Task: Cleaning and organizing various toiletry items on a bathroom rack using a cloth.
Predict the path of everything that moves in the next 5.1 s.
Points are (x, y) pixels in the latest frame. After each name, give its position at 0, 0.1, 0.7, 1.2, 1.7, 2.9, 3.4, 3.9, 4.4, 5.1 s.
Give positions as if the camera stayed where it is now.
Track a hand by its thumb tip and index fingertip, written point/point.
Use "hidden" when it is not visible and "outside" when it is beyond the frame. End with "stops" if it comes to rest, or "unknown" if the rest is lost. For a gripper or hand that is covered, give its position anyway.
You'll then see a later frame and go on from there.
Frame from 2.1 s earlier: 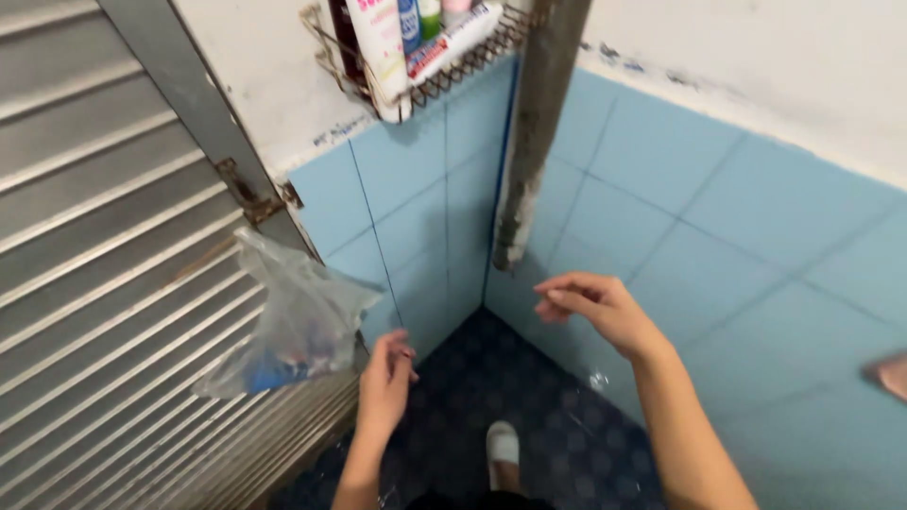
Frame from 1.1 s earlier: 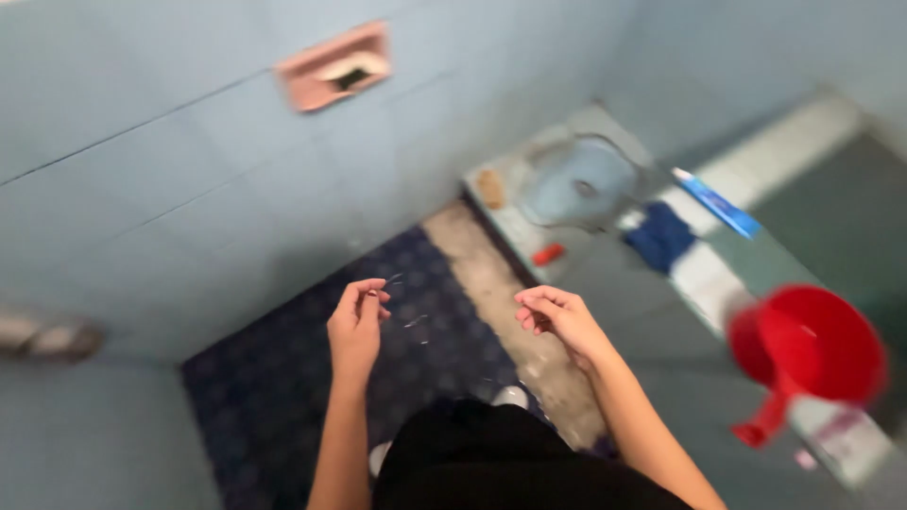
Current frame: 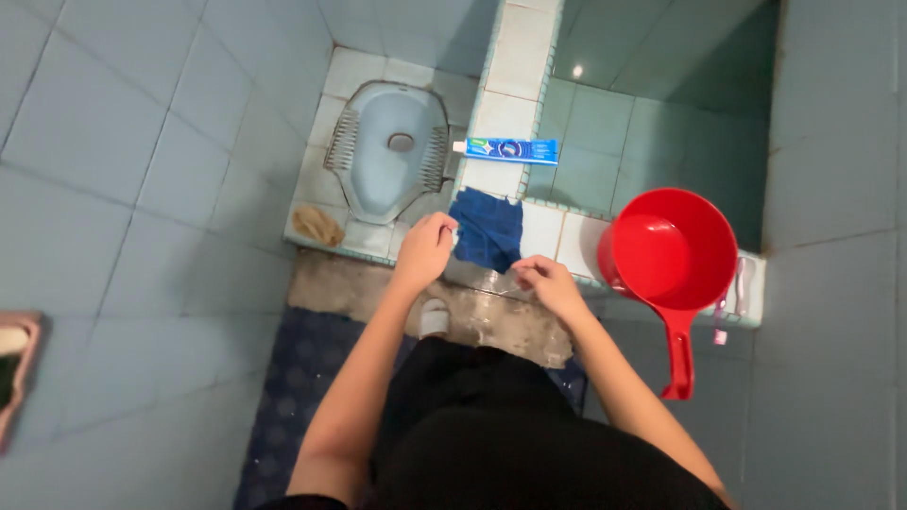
blue Closeup toothpaste tube: (509, 149) (509, 149) (514, 149) (486, 151) (543, 191) (558, 355) (530, 323) (530, 344) (513, 318) (514, 330)
dark blue cloth: (488, 229) (488, 229) (474, 223) (500, 263) (583, 273) (637, 297) (517, 337) (620, 310) (683, 302) (580, 284)
left hand: (446, 226)/(450, 223) (447, 204)/(451, 202) (489, 171)/(492, 120) (465, 173)/(464, 160) (488, 196)/(518, 213) (518, 361)/(553, 362) (481, 400)/(483, 374) (481, 412)/(449, 339) (483, 415)/(469, 381) (484, 413)/(483, 379)
right hand: (521, 270)/(514, 268) (496, 258)/(505, 242) (472, 236)/(486, 194) (498, 253)/(509, 232) (573, 281)/(612, 225) (649, 347)/(652, 308) (496, 360)/(500, 332) (583, 332)/(598, 275) (711, 315)/(689, 288) (571, 334)/(584, 297)

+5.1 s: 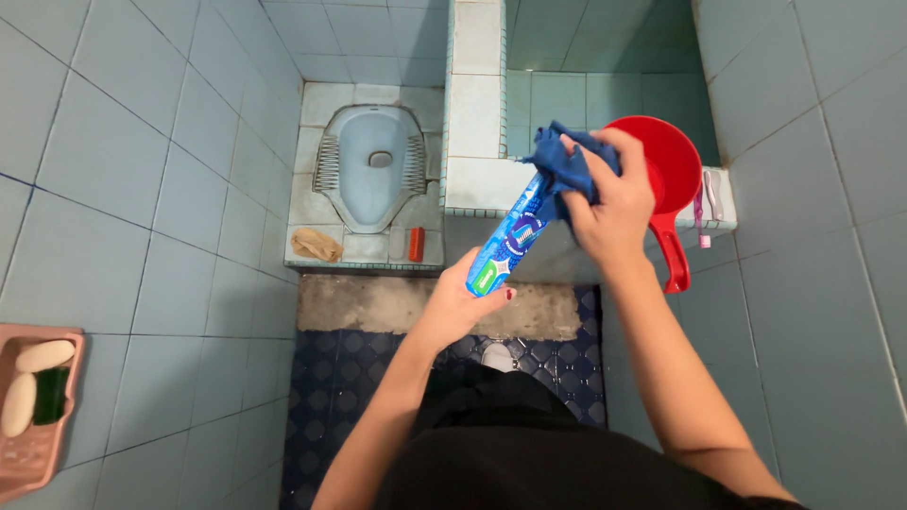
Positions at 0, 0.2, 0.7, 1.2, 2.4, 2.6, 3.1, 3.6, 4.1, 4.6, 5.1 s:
blue Closeup toothpaste tube: (520, 229) (514, 199) (503, 199) (489, 155) (480, 186) (482, 185) (514, 232) (485, 206) (514, 247) (511, 246) (503, 233)
dark blue cloth: (567, 167) (491, 252) (604, 182) (514, 216) (564, 207) (548, 219) (574, 185) (595, 204) (581, 191) (682, 142) (595, 172)
left hand: (510, 294)/(503, 270) (500, 285)/(492, 255) (493, 277)/(486, 249) (465, 209)/(483, 212) (449, 199)/(479, 185) (441, 191)/(480, 185) (493, 225)/(516, 245) (464, 209)/(498, 217) (509, 239)/(512, 200) (504, 284)/(503, 213) (493, 277)/(493, 241)
right hand: (566, 186)/(570, 141) (513, 265)/(492, 223) (614, 155)/(609, 135) (512, 184)/(507, 178) (546, 184)/(568, 164) (526, 217)/(532, 187) (548, 170)/(556, 166) (597, 180)/(594, 160) (546, 178)/(561, 155) (652, 132)/(682, 92) (557, 178)/(574, 142)

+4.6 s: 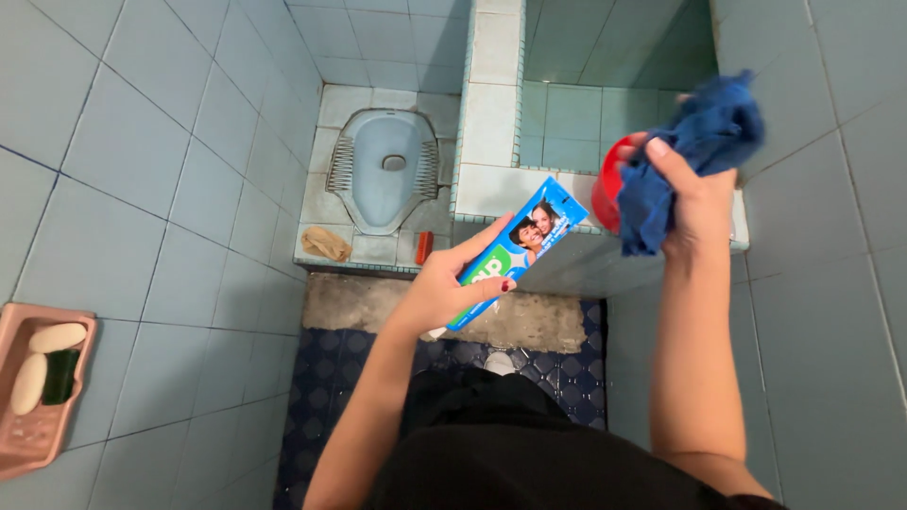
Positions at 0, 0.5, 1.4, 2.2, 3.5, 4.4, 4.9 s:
blue Closeup toothpaste tube: (513, 251) (506, 238) (532, 200) (534, 187) (513, 196) (495, 221) (515, 208)
dark blue cloth: (686, 156) (599, 182) (485, 267) (498, 265) (509, 246) (557, 190) (597, 180)
left hand: (504, 288)/(506, 218) (493, 281)/(496, 245) (480, 259)/(485, 219) (478, 256)/(485, 209) (471, 277)/(473, 199) (442, 240)/(461, 264) (459, 238)/(490, 217)
right hand: (656, 144)/(688, 107) (561, 186)/(579, 152) (501, 301)/(467, 247) (518, 282)/(484, 239) (523, 259)/(493, 221) (554, 201)/(544, 156) (594, 188)/(613, 128)

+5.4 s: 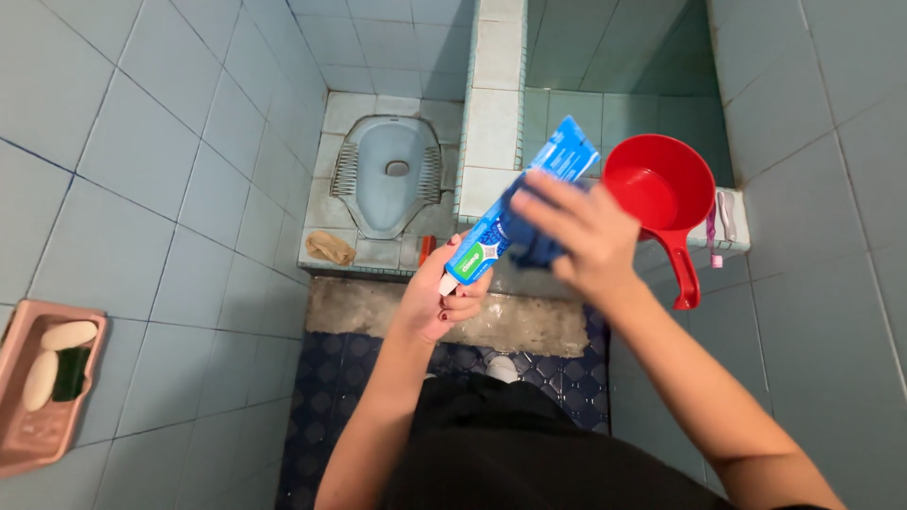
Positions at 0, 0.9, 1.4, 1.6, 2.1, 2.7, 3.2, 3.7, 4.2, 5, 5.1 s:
blue Closeup toothpaste tube: (510, 210) (464, 233) (455, 238) (457, 239) (416, 225) (289, 418) outside outside hidden hidden hidden
dark blue cloth: (533, 227) (539, 160) (507, 198) (498, 183) (502, 197) stops
left hand: (456, 238)/(472, 258) (401, 278)/(417, 299) (418, 285)/(446, 269) (430, 290)/(456, 288) (430, 282)/(420, 246) outside outside outside unknown
right hand: (555, 236)/(521, 195) (548, 156)/(536, 117) (493, 186)/(516, 165) (488, 181)/(499, 156) (459, 194)/(456, 185) (332, 470)/(299, 468) outside outside unknown

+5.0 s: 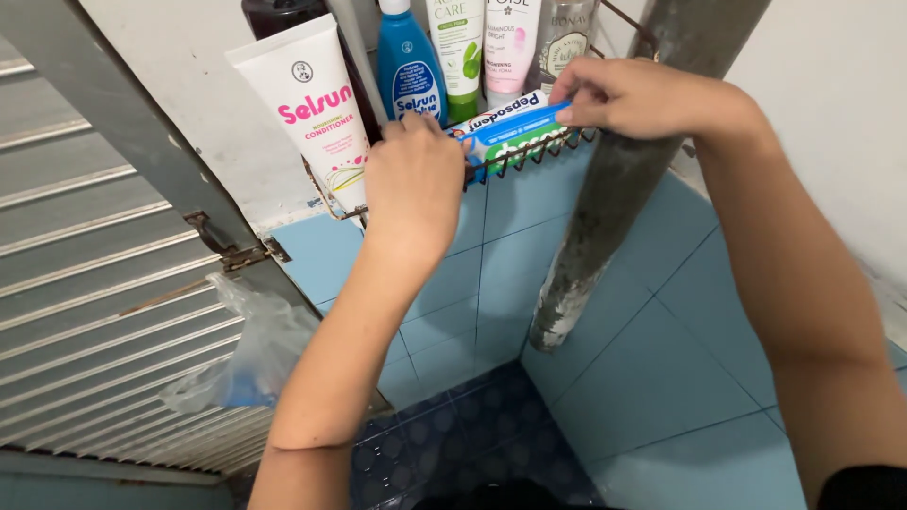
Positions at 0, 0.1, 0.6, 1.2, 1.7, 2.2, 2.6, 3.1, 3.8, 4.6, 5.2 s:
left hand: (465, 152)/(422, 144) (461, 152)/(431, 148) (455, 160)/(454, 113) (436, 397)/(446, 384) outside outside outside unknown
right hand: (566, 120)/(560, 102) (562, 117)/(556, 106) (584, 69)/(592, 61) (595, 438)/(582, 433) outside outside unknown

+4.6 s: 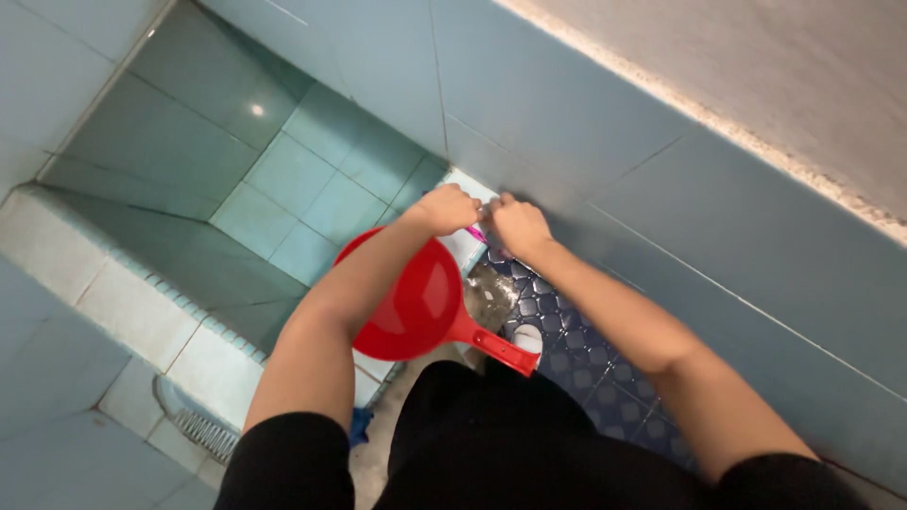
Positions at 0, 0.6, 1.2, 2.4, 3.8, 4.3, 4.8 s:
pink toothbrush: (473, 231) (442, 189) (449, 308) outside outside outside outside
white-handled razor: (475, 196) (474, 190) (494, 236) outside hidden hidden hidden
left hand: (463, 217)/(467, 218) (427, 194)/(430, 179) (480, 316)/(467, 303) outside outside outside outside
right hand: (494, 220)/(499, 210) (493, 218)/(502, 212) (509, 249)/(516, 254) outside unknown

